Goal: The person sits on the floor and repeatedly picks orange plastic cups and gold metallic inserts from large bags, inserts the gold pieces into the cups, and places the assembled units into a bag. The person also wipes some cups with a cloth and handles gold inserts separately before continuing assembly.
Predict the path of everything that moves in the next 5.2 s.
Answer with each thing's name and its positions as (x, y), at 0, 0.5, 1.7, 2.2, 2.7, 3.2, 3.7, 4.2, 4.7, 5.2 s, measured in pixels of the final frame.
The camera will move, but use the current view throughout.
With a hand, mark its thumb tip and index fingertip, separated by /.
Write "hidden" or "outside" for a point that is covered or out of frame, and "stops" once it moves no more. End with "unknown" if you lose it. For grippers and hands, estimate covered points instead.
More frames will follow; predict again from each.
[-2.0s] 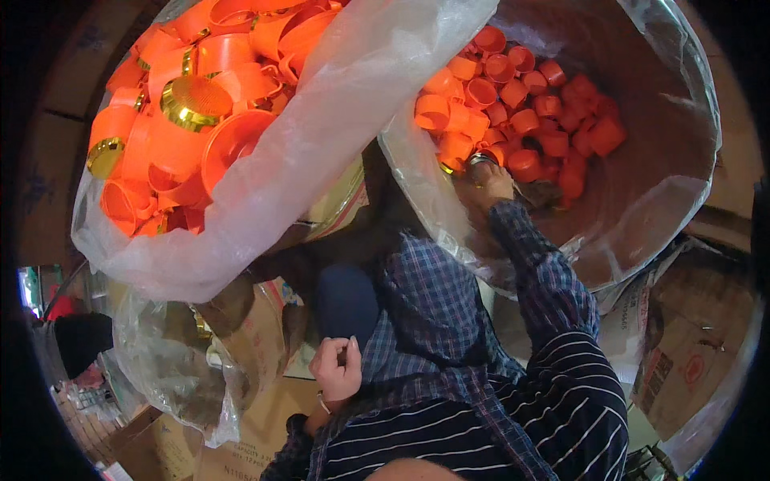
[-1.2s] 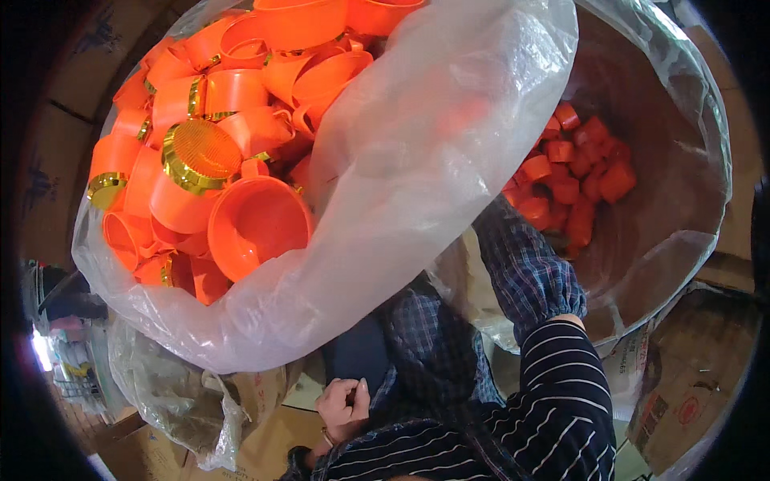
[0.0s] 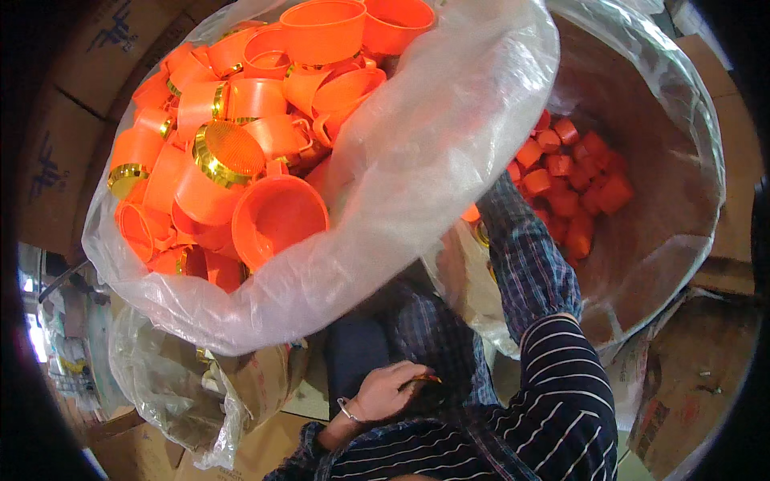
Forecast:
gold metal cap: (426, 380) (415, 392) (377, 411) (356, 410) (372, 430) (371, 438) (373, 439) (378, 436) (367, 437) (382, 453)
orange plastic cup: hidden hidden (407, 355) (356, 342) (359, 368) (356, 382) (379, 383) (378, 380) (352, 376) (400, 397)
beige wiping cloth: (551, 256) (551, 256) (551, 256) (527, 242) (379, 391) (379, 374) (405, 382) (399, 391) (376, 389) (415, 395)
left hand: (416, 384)/(425, 373) (404, 390)/(415, 385) (394, 377)/(398, 334) (309, 343)/(361, 339) (315, 363)/(368, 340) (320, 377)/(365, 365) (339, 376)/(399, 369) (338, 377)/(390, 365) (318, 377)/(353, 345) (365, 407)/(406, 377)
right hand: (451, 146)/(471, 142) (440, 172)/(456, 160) (498, 262)/(495, 245) (539, 240)/(544, 233) (390, 400)/(374, 383) (386, 373)/(375, 341) (397, 357)/(392, 335) (394, 394)/(391, 355) (381, 427)/(379, 405) (432, 389)/(409, 366)

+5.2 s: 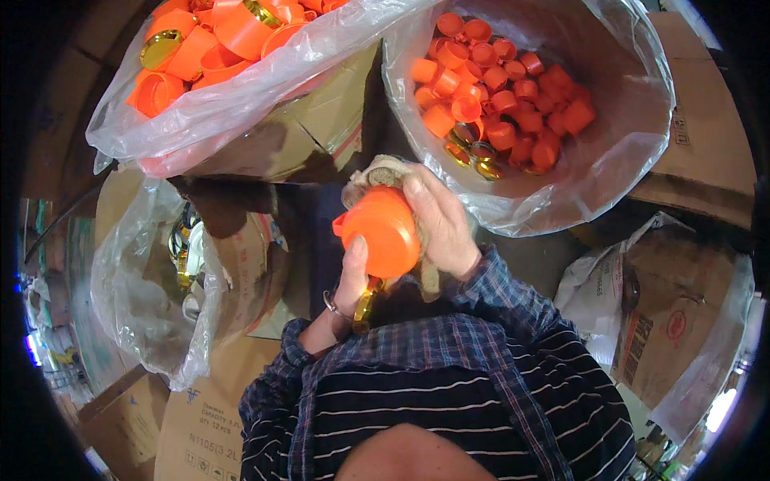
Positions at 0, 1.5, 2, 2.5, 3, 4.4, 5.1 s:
gold metal cap: (365, 304) (412, 186) (378, 210) (383, 201) (388, 193) hidden hidden
orange plastic cup: (381, 231) (362, 206) (350, 228) (361, 210) (361, 205) hidden hidden
beige wiping cloth: (397, 192) (531, 154) stops
large clear plastic bag of orange cups: (235, 66) (235, 66) (235, 66) (235, 66) (235, 66) (279, 44) (281, 24)
left hand: (348, 233)/(387, 217) (325, 217)/(348, 215) (325, 225)/(350, 211) (350, 213)/(360, 202) (335, 198)/(360, 188) (284, 55)/outside outside
right hand: (412, 182)/(390, 174) (400, 189)/(417, 175) (376, 234)/(368, 186) (392, 183)/(371, 180) (371, 187)/(372, 167) outside unknown

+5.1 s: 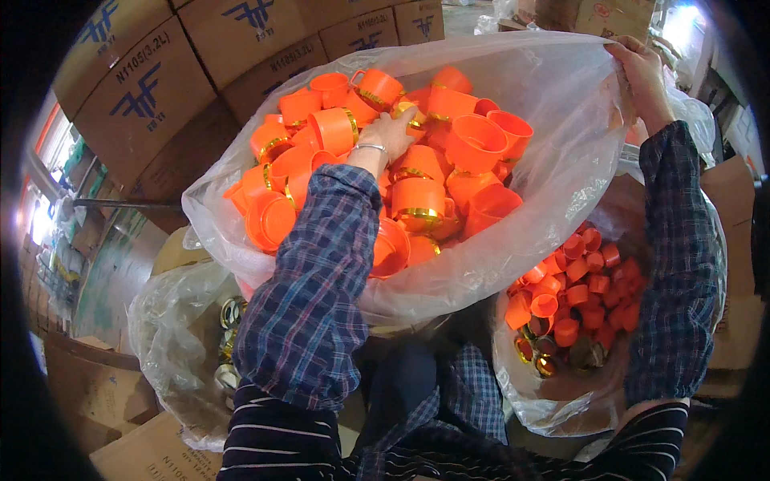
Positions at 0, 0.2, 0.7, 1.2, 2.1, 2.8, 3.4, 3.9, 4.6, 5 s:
large clear plastic bag of orange cups: (407, 174) (401, 180) (404, 175) (347, 178) (362, 183) (360, 223) stops
gold metal cap: hidden hidden hidden hidden hidden hidden hidden hidden (512, 402) (448, 396)
orange plastic cup: hidden hidden hidden hidden hidden (550, 309) (551, 304) (542, 335) (476, 414) (420, 398)
left hand: (412, 138)/(412, 112) (395, 129)/(394, 113) (229, 172)/(223, 170) (131, 125)/(133, 132) (129, 110)/(137, 108) (404, 430)/(412, 424) (432, 405)/(435, 400) (429, 409)/(430, 405) (455, 390)/(473, 385) (401, 376)/(415, 378)
right hand: (608, 43)/(604, 44) (620, 51)/(620, 50) (552, 68)/(550, 38) (323, 214)/(322, 176) (412, 297)/(414, 259) (517, 355)/(522, 346) (532, 305)/(539, 300) (521, 355)/(523, 343) (520, 387)/(506, 380) (441, 403)/(460, 385)

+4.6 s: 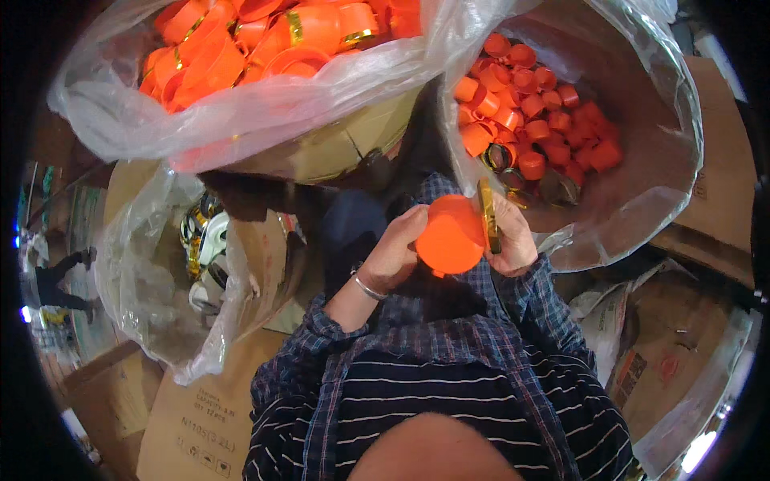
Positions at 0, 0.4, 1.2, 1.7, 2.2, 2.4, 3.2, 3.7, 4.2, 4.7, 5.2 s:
gold metal cap: (488, 216) (410, 209) (340, 220) (430, 190) (392, 191) (426, 201) (394, 192) (372, 185) (397, 173) (401, 197) (416, 193)
orange plastic cup: (450, 236) (380, 222) (316, 227) (406, 178) (368, 199) (399, 205) (413, 170) (369, 210) (379, 194) (377, 210) (387, 203)
left hand: (418, 207)/(439, 203) (349, 195)/(368, 198) (321, 214)/(312, 210) (422, 189)/(402, 178) (365, 191)/(358, 191) (416, 203)/(396, 201) (386, 203)/(401, 200) (368, 217)/(378, 198) (368, 203)/(381, 177) (353, 195)/(380, 176) (351, 179)/(389, 164)
right hand: (493, 195)/(476, 190) (403, 220)/(420, 191) (487, 227)/(478, 233) (485, 286)/(487, 295) (521, 272)/(530, 276) (515, 235)/(507, 213) (405, 168)/(396, 147) (379, 173)/(365, 170) (405, 160)/(381, 152) (392, 203)/(388, 166) (398, 208)/(413, 163)

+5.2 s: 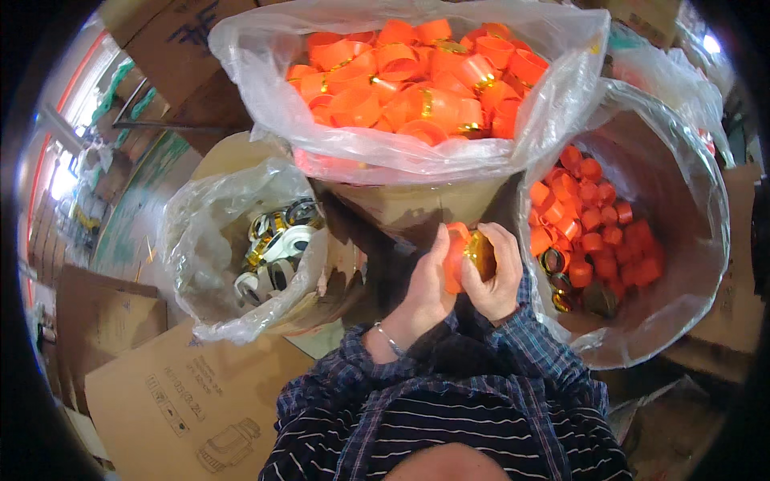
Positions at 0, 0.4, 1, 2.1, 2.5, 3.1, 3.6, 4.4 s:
gold metal cap: (479, 255) (475, 283) hidden hidden hidden hidden hidden hidden
gold metal cap: hidden hidden hidden hidden hidden hidden (538, 325) (497, 292)
orange plastic cup: hidden hidden hidden (546, 294) (558, 294) (578, 274) (480, 264) (477, 292)
left hand: (435, 231)/(464, 230) (451, 228)/(484, 239) (422, 93)/(408, 65) (482, 312)/(478, 306) (488, 307)/(482, 303) (495, 304)/(502, 278) (479, 269)/(479, 269) (480, 287)/(482, 277)
right hand: (463, 261)/(484, 229) (463, 287)/(488, 251) (546, 268)/(553, 258) (570, 287)/(579, 283) (574, 299)/(579, 298) (582, 287)/(581, 296) (552, 290)/(528, 317) (495, 294)/(505, 265)

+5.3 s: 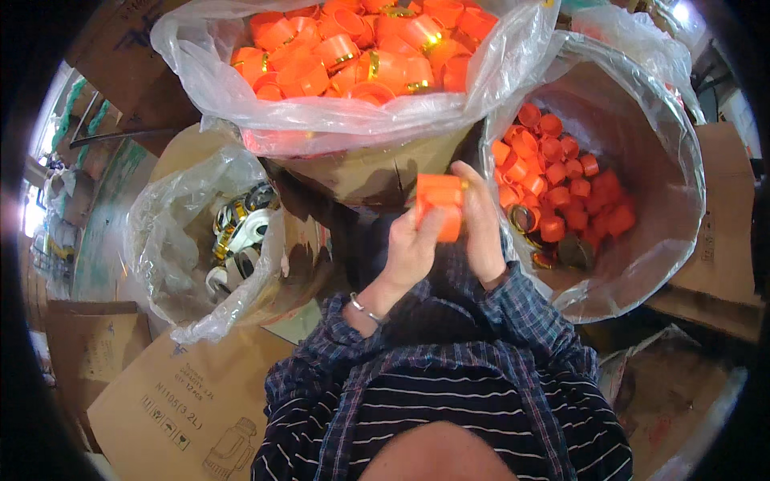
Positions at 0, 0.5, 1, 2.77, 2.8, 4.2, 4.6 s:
gold metal cap: (464, 202) (448, 199) (451, 180) hidden hidden hidden hidden
orange plastic cup: (439, 207) (429, 223) (420, 163) hidden hidden hidden hidden
gold metal cap: hidden hidden hidden (526, 228) (525, 226) (516, 198) (499, 229)
orange plastic cup: hidden hidden hidden (463, 221) (466, 223) (494, 214) (472, 216)
left hand: (430, 208)/(447, 201) (425, 218)/(440, 209) (409, 167)/(392, 133) (419, 204)/(444, 193) (425, 205)/(450, 195) (491, 210)/(490, 210) (461, 198)/(481, 196)
right hand: (458, 202)/(454, 176) (449, 205)/(448, 192) (481, 226)/(501, 187) (535, 216)/(527, 211) (532, 216)/(526, 212) (511, 210)/(504, 195) (522, 206)/(511, 194)

